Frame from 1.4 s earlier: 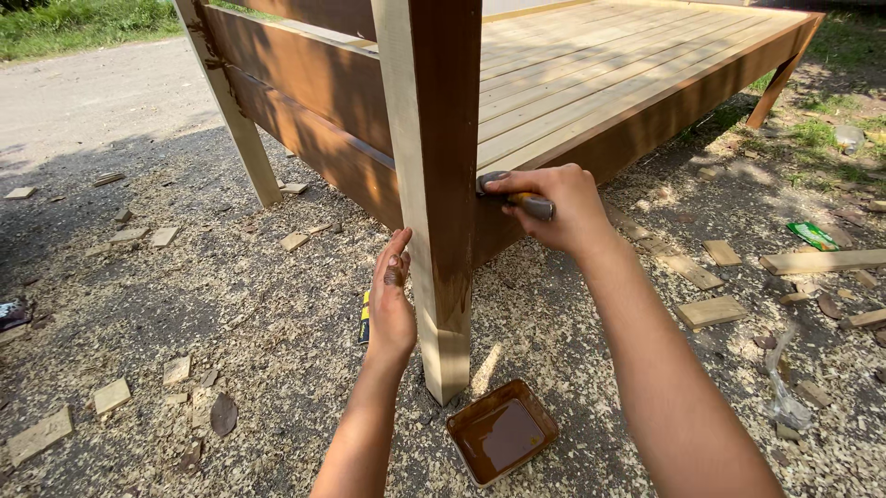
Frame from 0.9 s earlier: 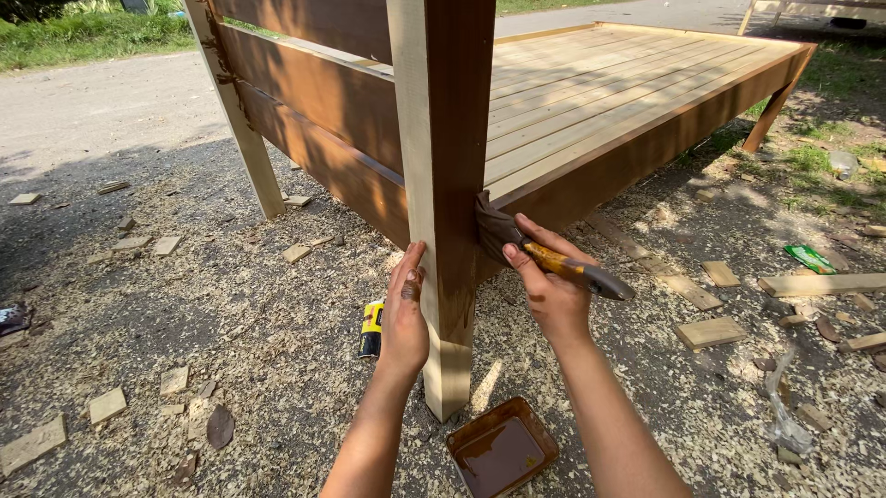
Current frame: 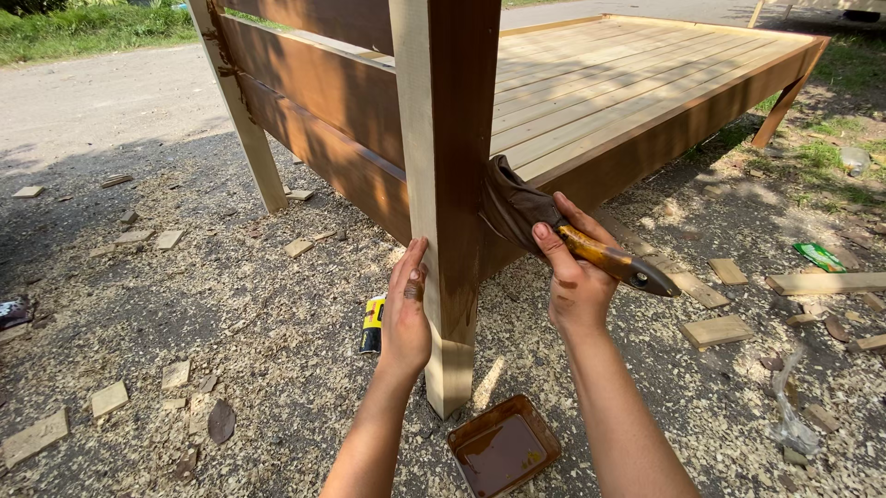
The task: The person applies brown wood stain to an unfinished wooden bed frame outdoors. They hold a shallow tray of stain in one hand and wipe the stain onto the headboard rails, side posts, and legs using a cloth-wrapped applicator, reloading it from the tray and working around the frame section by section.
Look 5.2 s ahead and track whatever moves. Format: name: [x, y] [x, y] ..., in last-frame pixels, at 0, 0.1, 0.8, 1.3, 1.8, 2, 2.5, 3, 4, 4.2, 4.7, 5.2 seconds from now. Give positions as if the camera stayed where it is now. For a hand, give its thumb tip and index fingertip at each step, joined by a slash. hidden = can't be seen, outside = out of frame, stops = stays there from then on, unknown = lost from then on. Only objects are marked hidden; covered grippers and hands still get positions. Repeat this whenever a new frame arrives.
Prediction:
cloth-wrapped brush with yellow and black handle: [562, 232] [557, 246] [557, 267] [533, 368] [551, 434] [518, 434] [530, 314] [511, 282] [521, 330] [542, 287] [500, 379] [511, 331]
left hand: [411, 270]/[422, 240] [413, 269]/[422, 239] [411, 269]/[423, 238] [410, 297]/[422, 271] [415, 340]/[426, 320] [418, 340]/[428, 321] [392, 317]/[407, 298] [402, 306]/[416, 286] [405, 310]/[418, 290] [402, 310]/[417, 290] [392, 316]/[409, 299] [400, 313]/[417, 295]
right hand: [539, 225]/[558, 196] [532, 242]/[549, 214] [539, 256]/[553, 230] [518, 363]/[533, 349] [540, 418]/[552, 417] [509, 427]/[521, 426] [508, 302]/[525, 290] [490, 262]/[495, 254] [509, 316]/[518, 308] [540, 275]/[553, 259] [502, 366]/[512, 356] [493, 316]/[502, 307]

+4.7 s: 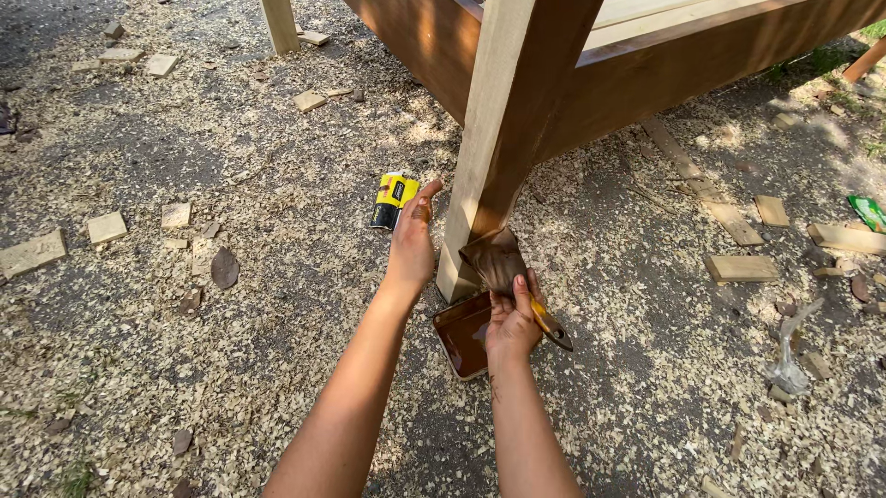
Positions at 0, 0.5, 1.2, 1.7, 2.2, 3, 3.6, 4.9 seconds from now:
cloth-wrapped brush with yellow and black handle: [515, 285] [545, 239] [569, 206] [546, 248] [565, 222] [517, 268] [559, 244] [517, 293]
left hand: [418, 200]/[437, 184] [428, 197]/[448, 181] [437, 199]/[457, 181] [441, 192]/[458, 174] [425, 190]/[449, 173] [420, 189]/[442, 171] [422, 202]/[438, 188] [445, 260]/[439, 238]
right hand: [521, 273]/[532, 264] [531, 219]/[542, 211] [551, 192]/[566, 181] [532, 230]/[541, 217] [552, 212]/[568, 197] [505, 262]/[508, 247] [541, 236]/[550, 224] [507, 286]/[515, 275]

